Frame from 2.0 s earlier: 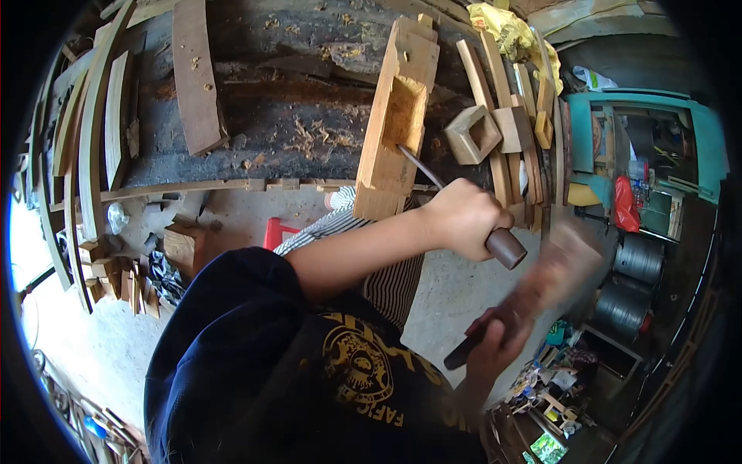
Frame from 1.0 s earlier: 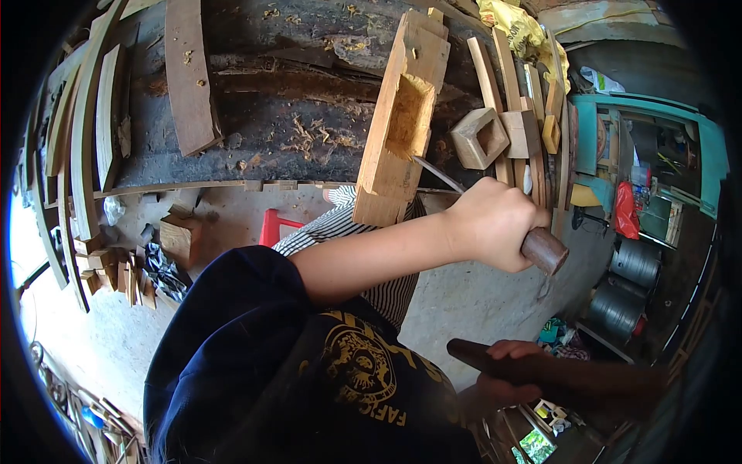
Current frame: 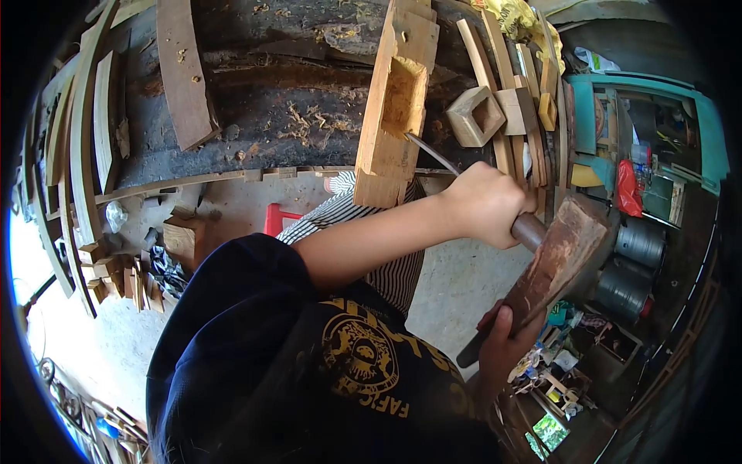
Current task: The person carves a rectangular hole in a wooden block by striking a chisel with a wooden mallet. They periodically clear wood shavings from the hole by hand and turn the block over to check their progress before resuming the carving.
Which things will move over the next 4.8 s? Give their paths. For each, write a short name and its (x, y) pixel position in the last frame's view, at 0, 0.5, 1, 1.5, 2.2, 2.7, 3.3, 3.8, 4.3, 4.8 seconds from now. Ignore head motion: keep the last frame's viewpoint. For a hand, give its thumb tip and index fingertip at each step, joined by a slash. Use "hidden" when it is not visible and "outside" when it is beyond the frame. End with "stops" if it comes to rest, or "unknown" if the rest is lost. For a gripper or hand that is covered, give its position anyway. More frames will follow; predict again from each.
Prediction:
wood-handled chisel: (478, 190) (476, 192) (471, 193) (470, 192) (433, 207) (426, 205) (418, 198) (404, 186) (411, 188) (401, 173)
dark wooden mallet: (543, 276) (544, 286) (551, 303) (517, 278) (476, 282) (447, 243) (447, 252) (447, 254) (451, 255) (440, 249)
left hand: (514, 232)/(510, 217) (512, 233)/(508, 218) (498, 232)/(500, 217) (496, 232)/(502, 215) (449, 257)/(457, 245) (433, 258)/(453, 244) (420, 251)/(440, 237) (405, 235)/(419, 221) (412, 239)/(429, 225) (402, 223)/(419, 206)
right hand: (517, 311)/(519, 296) (505, 317)/(520, 299) (516, 326)/(522, 310) (485, 309)/(501, 295) (451, 314)/(460, 304) (435, 280)/(435, 277) (437, 282)/(436, 283) (442, 285)/(440, 285) (441, 291)/(438, 287) (433, 286)/(433, 282)

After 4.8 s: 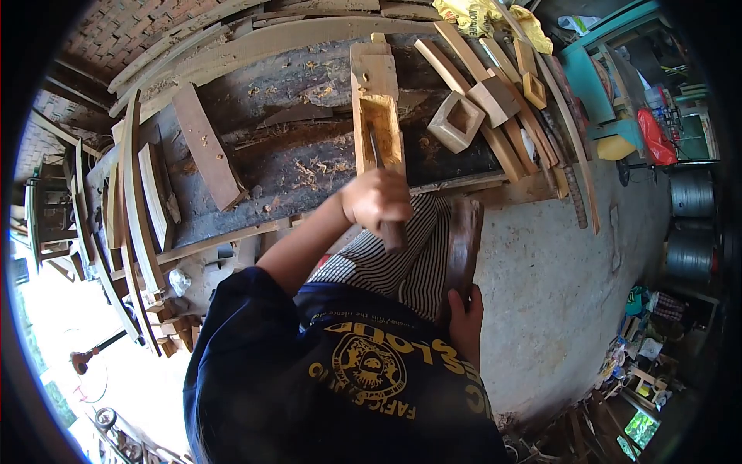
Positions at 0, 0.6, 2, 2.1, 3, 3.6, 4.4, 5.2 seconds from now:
wood-handled chisel: (384, 189) (386, 195) (393, 222) (400, 229) (396, 203) (385, 170) (391, 195) (419, 190)
dark wooden mallet: (461, 255) (434, 179) stops
wooden block with rectangular hole: (378, 128) (378, 128) (378, 128) (378, 128) (380, 146) (381, 156) (383, 167) (383, 159)
left hand: (399, 233)/(405, 213) (397, 237)/(404, 224) (392, 212)/(382, 195) (392, 199)/(384, 177) (367, 50)/(362, 45) (362, 51)/(363, 42) stops
right hand: (452, 289)/(456, 286) (431, 220)/(451, 205) (394, 231)/(387, 226) (397, 230)/(387, 227) (400, 223)/(401, 202) (386, 189)/(392, 162) (393, 220)/(398, 186) (430, 210)/(423, 185)

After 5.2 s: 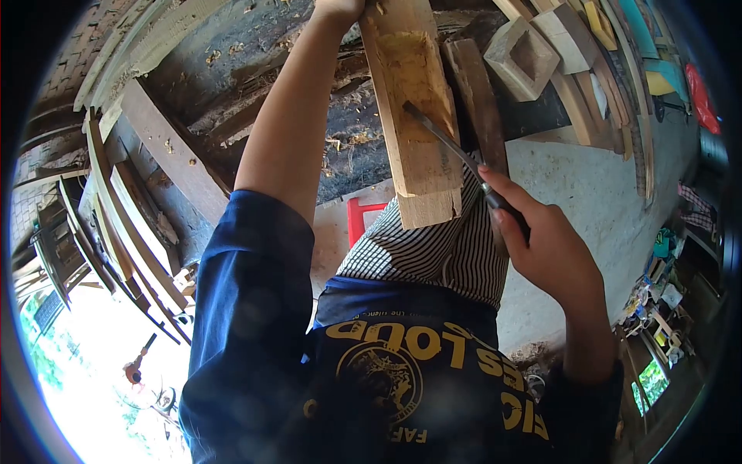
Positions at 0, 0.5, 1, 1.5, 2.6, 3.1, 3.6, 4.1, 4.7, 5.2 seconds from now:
wood-handled chisel: (483, 182) (485, 180) (482, 172) (480, 173) (498, 272) (503, 290) (497, 286) (506, 280) (504, 273) (506, 273)
wooden block with rectangular hole: (413, 102) (411, 102) (412, 102) (412, 99) (407, 86) (417, 93) (413, 89) (371, 70) outside outside
left hand: outside outside outside outside outside (435, 111)/(416, 75) (419, 100)/(390, 65) (382, 45)/(344, 36) (237, 44)/outside (261, 26)/outside
right hand: (501, 217)/(488, 173) (504, 203)/(485, 166) (498, 211)/(486, 169) (489, 202)/(478, 162) (499, 302)/(502, 263) (498, 319)/(505, 283) (493, 312)/(500, 279) (499, 305)/(507, 273) (499, 298)/(509, 265) (500, 299)/(510, 265)

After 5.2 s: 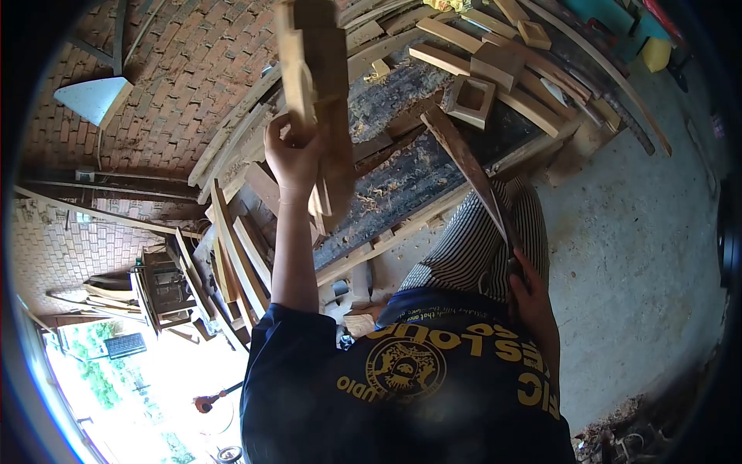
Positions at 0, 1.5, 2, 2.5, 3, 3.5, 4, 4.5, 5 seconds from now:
wood-handled chisel: (511, 255) (518, 254) (520, 253) (508, 252) (486, 233) (434, 191) (414, 170) (411, 169) (419, 165)
dark wooden mallet: (471, 169) (471, 169) (471, 169) (471, 169) (471, 169) (471, 169) (470, 165) (481, 164) (497, 228)
wooden block with rectangular hole: (317, 107) (367, 157) (370, 159) (399, 147) (407, 132) (405, 126) stops
left hand: (317, 128)/(295, 118) (371, 119)/(381, 108) (365, 169)/(349, 165) (388, 144)/(375, 156) (390, 130)/(381, 135) (445, 201)/(448, 182) (429, 175)/(424, 156) (425, 181)/(424, 164) (431, 178)/(433, 160)
right hand: (512, 279)/(516, 250) (521, 278)/(523, 251) (522, 278)/(524, 251) (510, 277)/(514, 248) (489, 269)/(493, 227) (460, 195)/(458, 177) (485, 225)/(506, 197) (487, 233)/(496, 218) (490, 256)/(499, 241)

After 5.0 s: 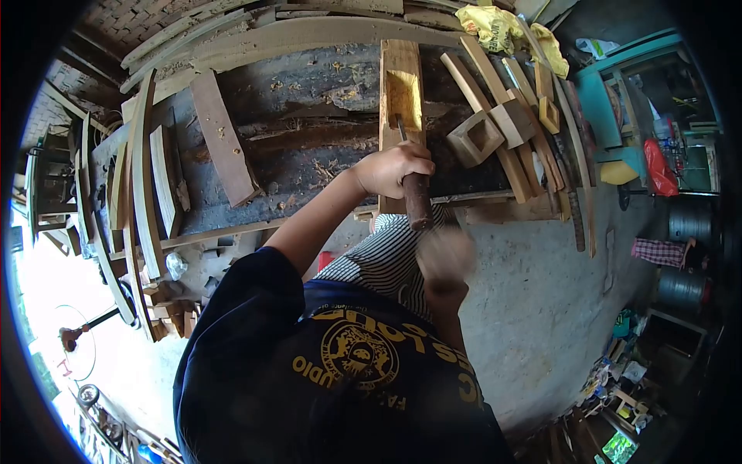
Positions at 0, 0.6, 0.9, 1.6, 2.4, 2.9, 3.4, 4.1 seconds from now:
wood-handled chisel: (412, 173) (408, 174) (408, 173) (409, 172) (407, 170) (375, 134) (394, 190) (417, 184)
dark wooden mallet: (445, 258) (388, 235) (435, 236) (432, 268) (407, 246) (451, 260) (474, 249) (455, 221)
wooden block with rectangular hole: (401, 119) (401, 119) (401, 119) (401, 119) (401, 119) (400, 105) (416, 148) (419, 126)
left hand: (416, 190)/(429, 176) (418, 212)/(425, 196) (419, 210)/(429, 194) (419, 208)/(429, 193) (418, 206)/(424, 190) (398, 132)/(389, 137) (415, 195)/(406, 197) (426, 213)/(429, 205)
right hand: (428, 279)/(440, 269) (409, 294)/(421, 280) (423, 284)/(437, 270) (427, 285)/(440, 274) (421, 288)/(432, 273) (429, 295)/(445, 283) (428, 289)/(447, 277) (418, 263)/(441, 247)

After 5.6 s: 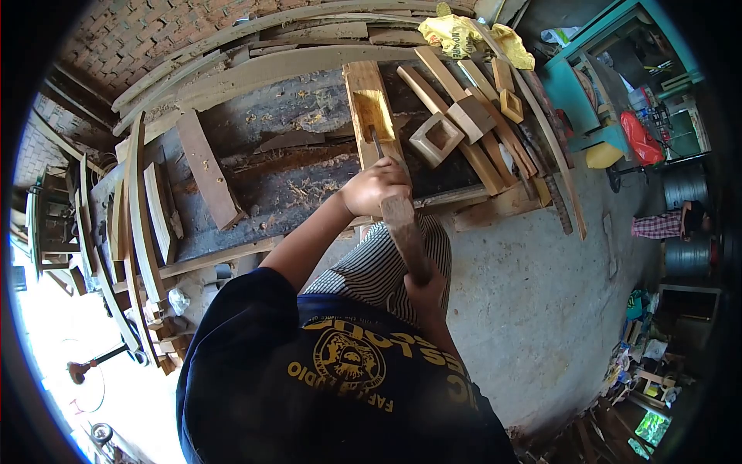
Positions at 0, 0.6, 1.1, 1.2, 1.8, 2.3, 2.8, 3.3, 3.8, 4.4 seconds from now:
wood-handled chisel: (386, 176) (386, 178) (384, 176) (382, 175) (383, 177) (371, 167) (370, 188) (378, 172) (356, 146) (311, 85)
dark wooden mallet: (407, 238) (449, 330) (399, 238) (400, 235) (419, 246) (432, 226) (407, 234) (405, 234) (401, 228) (402, 228)
left hand: (400, 208)/(404, 197) (397, 210)/(406, 194) (395, 209)/(404, 190) (394, 207)/(403, 188) (397, 205)/(402, 190) (386, 194)/(386, 181) (384, 210)/(381, 207) (396, 181)/(392, 183) (376, 141)/(366, 143) (342, 81)/(327, 87)

